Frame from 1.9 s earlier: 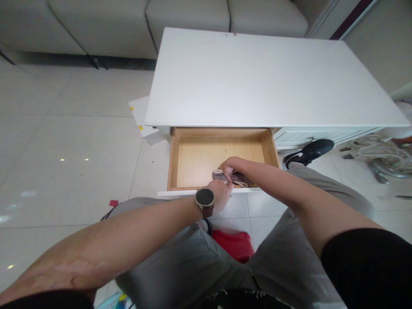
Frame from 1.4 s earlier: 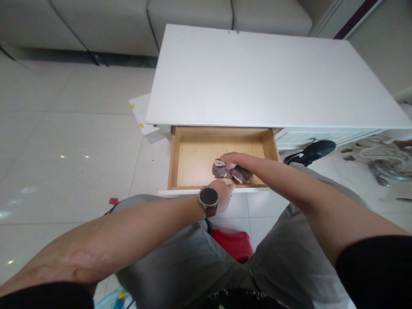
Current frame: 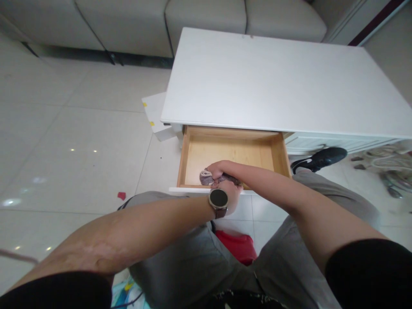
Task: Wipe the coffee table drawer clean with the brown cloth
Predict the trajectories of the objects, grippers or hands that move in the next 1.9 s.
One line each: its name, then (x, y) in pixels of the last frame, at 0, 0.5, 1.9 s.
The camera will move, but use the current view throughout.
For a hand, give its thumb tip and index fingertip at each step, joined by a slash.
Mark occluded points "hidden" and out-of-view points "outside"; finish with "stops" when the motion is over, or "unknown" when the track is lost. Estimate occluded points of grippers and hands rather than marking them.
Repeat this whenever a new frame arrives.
brown patterned cloth: (217, 158) (208, 165) (212, 158)

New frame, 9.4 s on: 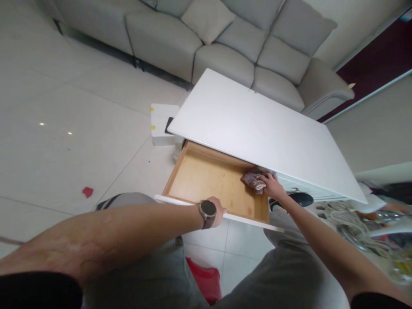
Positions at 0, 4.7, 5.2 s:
brown patterned cloth: (256, 179) (177, 159) (196, 166)
right hand: (264, 187)/(257, 180) (177, 162)/(174, 155) (199, 169)/(195, 163)

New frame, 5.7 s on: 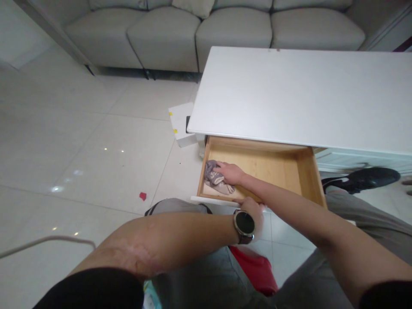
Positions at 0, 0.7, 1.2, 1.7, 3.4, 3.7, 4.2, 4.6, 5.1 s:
brown patterned cloth: (217, 177) (209, 155) (204, 183) (244, 186) (284, 187) (294, 200) (232, 194) (321, 202) (314, 188)
right hand: (222, 177)/(213, 172) (214, 164)/(208, 154) (215, 191)/(209, 195) (253, 194)/(258, 197) (285, 186)/(274, 182) (298, 201)/(290, 201) (239, 196)/(231, 193) (329, 203)/(324, 203) (322, 199)/(309, 191)

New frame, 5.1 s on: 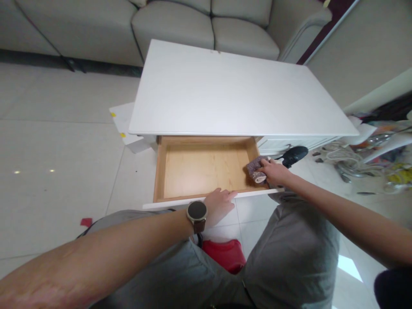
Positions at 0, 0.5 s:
brown patterned cloth: (259, 170) (251, 149)
right hand: (264, 177)/(256, 174) (248, 155)/(242, 148)

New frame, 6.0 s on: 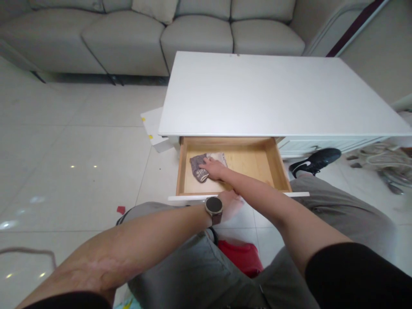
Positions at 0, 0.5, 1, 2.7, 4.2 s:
brown patterned cloth: (206, 166) (257, 163) (275, 170) (193, 163) (291, 156)
wooden drawer with white front: (233, 168) (230, 163) (227, 154) (228, 155) (224, 154)
right hand: (207, 172)/(201, 169) (261, 162)/(253, 158) (289, 174)/(276, 169) (170, 179)/(170, 177) (292, 161)/(292, 159)

